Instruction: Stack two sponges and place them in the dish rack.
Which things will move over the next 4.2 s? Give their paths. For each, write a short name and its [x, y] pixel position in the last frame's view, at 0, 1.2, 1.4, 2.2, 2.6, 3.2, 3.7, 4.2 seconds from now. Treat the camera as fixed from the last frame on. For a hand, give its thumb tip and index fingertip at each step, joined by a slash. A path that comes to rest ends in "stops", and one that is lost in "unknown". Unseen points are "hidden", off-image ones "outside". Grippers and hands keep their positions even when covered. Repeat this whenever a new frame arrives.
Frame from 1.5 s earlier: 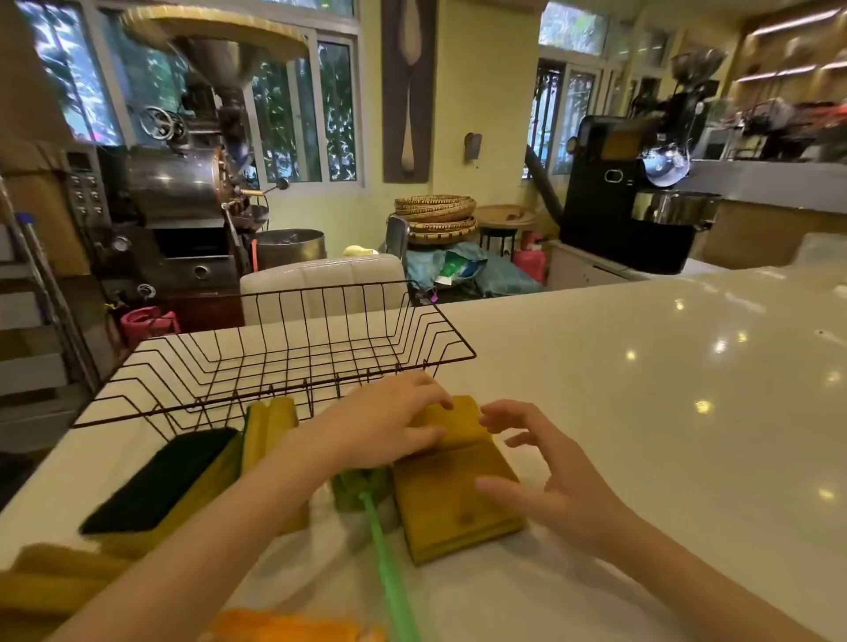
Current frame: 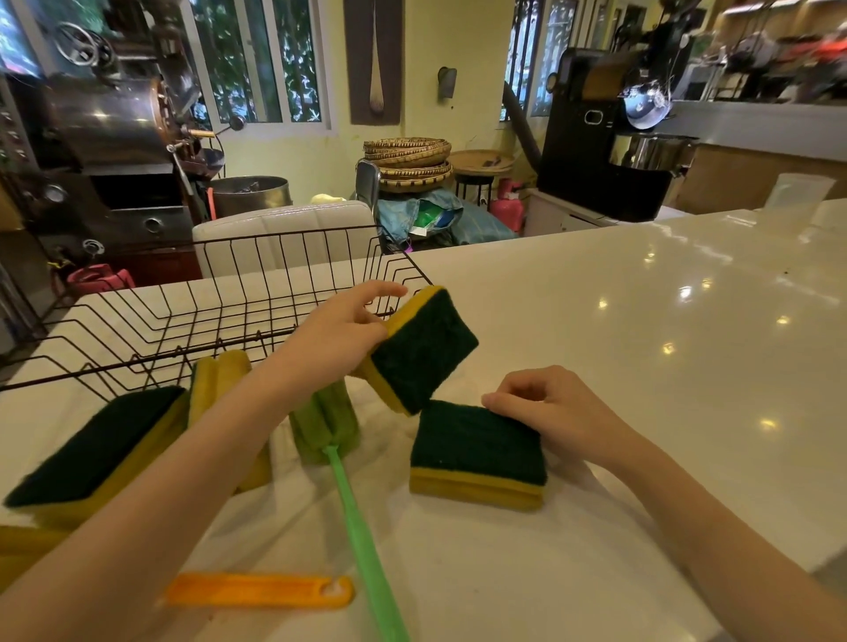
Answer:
yellow sponge with green scouring pad: [417, 348] [454, 377] [456, 374] [420, 206] [302, 234] [282, 300] [293, 303] [294, 302]
yellow sponge with green scouring pad: [478, 453] [485, 468] [480, 467] [456, 326] [385, 215] [343, 271] [345, 291] [343, 292]
left hand: [396, 325]/[415, 285] [454, 391]/[464, 356] [457, 398]/[460, 364] [426, 228]/[415, 176] [324, 232]/[290, 206] [308, 278]/[275, 278] [324, 277]/[290, 280] [308, 284]/[291, 276]
right hand: [481, 393]/[481, 419] [466, 441]/[464, 421] [460, 482]/[453, 418] [453, 333]/[435, 280] [369, 212]/[389, 186] [312, 262]/[336, 242] [315, 278]/[334, 261] [329, 276]/[342, 271]

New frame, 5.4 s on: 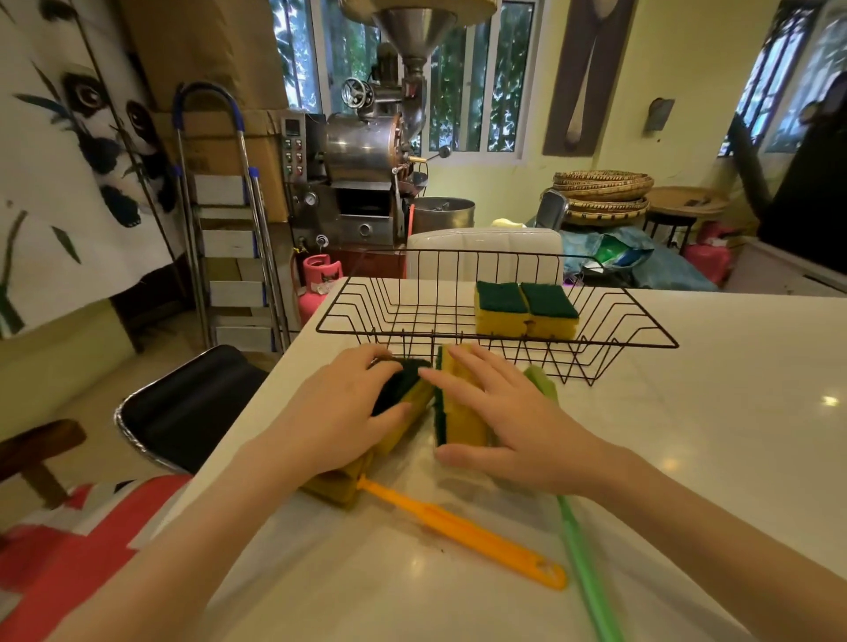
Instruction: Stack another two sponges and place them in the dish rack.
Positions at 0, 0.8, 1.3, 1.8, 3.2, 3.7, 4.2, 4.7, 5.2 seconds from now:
yellow sponge with dark green scouring pad: [401, 394] [395, 407] [389, 408] [385, 416] [411, 281] [403, 306] [403, 306] [404, 307] [412, 300]
yellow sponge with green scouring pad: [461, 401] [472, 412] [458, 428] [458, 429] [480, 259] [450, 287] [453, 305] [453, 308] [456, 301]
left hand: [418, 398]/[417, 347] [418, 414]/[407, 360] [423, 415]/[403, 362] [404, 437]/[424, 393] [414, 303]/[432, 267] [414, 321]/[424, 293] [413, 321]/[423, 293] [420, 320]/[427, 294] [457, 310]/[471, 266]
right hand: [429, 448]/[415, 361] [458, 460]/[468, 397] [449, 462]/[462, 420] [453, 459]/[432, 399] [480, 269]/[465, 233] [448, 295]/[439, 264] [449, 313]/[440, 284] [447, 317]/[437, 291] [458, 303]/[449, 260]

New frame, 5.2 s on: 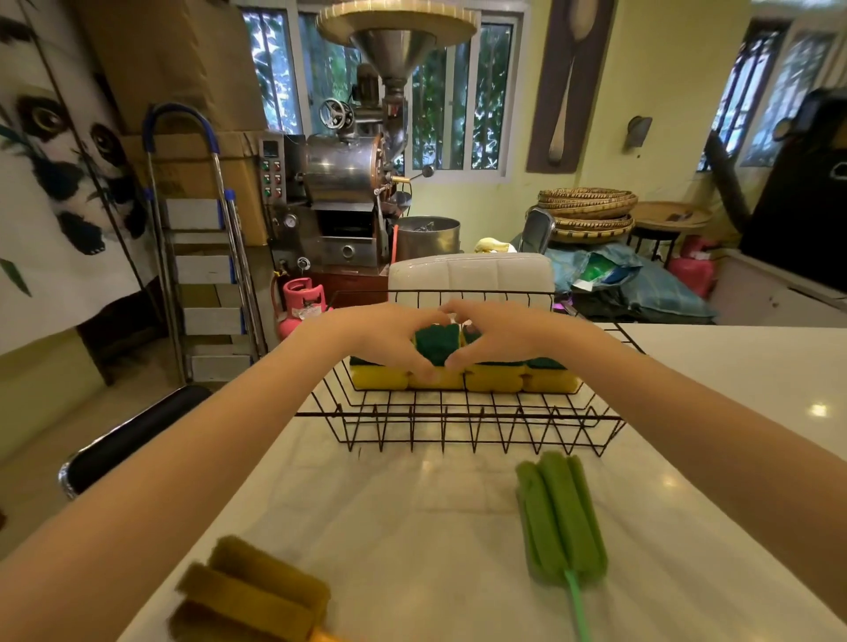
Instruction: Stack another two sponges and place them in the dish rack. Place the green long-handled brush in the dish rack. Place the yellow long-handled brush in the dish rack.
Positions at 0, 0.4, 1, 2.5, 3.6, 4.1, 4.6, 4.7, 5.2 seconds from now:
green long-handled sponge brush: [570, 569] [570, 569] [549, 600] [470, 343] [454, 395] [461, 409] stops
yellow sponge brush with orange handle: [265, 598] [265, 598] [265, 598] [265, 598] [265, 598] [265, 598] [265, 598] outside [408, 595]
left hand: [442, 373]/[456, 315] [519, 475]/[578, 388] [554, 569]/[627, 518] [435, 350]/[439, 293] [405, 394]/[407, 376] [368, 369]/[387, 322] outside/[339, 524] outside/[333, 554] [325, 608]/[351, 512]
right hand: [442, 362]/[432, 308] [545, 405]/[572, 320] outside [515, 348]/[498, 339] [490, 406]/[476, 402] [421, 399]/[405, 344] outside/[330, 591] outside/[330, 636] outside/[372, 611]

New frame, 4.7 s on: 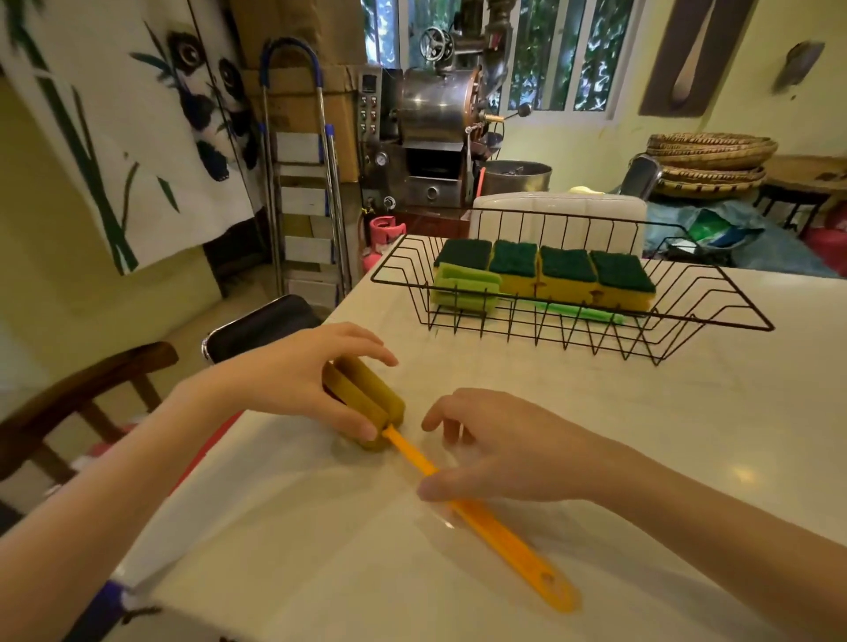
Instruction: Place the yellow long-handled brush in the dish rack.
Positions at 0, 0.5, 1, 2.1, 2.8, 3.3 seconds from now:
yellow sponge brush with orange handle: [423, 466] [465, 425] [550, 291] [612, 229] [567, 294] [558, 317]
left hand: [386, 437]/[415, 371] [406, 407]/[429, 352] [502, 264]/[524, 173] [543, 259]/[560, 253] [510, 284]/[526, 276] [501, 300]/[516, 312]
right hand: [406, 489]/[408, 425] [455, 450]/[439, 417] [548, 312]/[527, 276] [567, 250]/[569, 237] [630, 301]/[608, 264] [625, 316]/[616, 310]

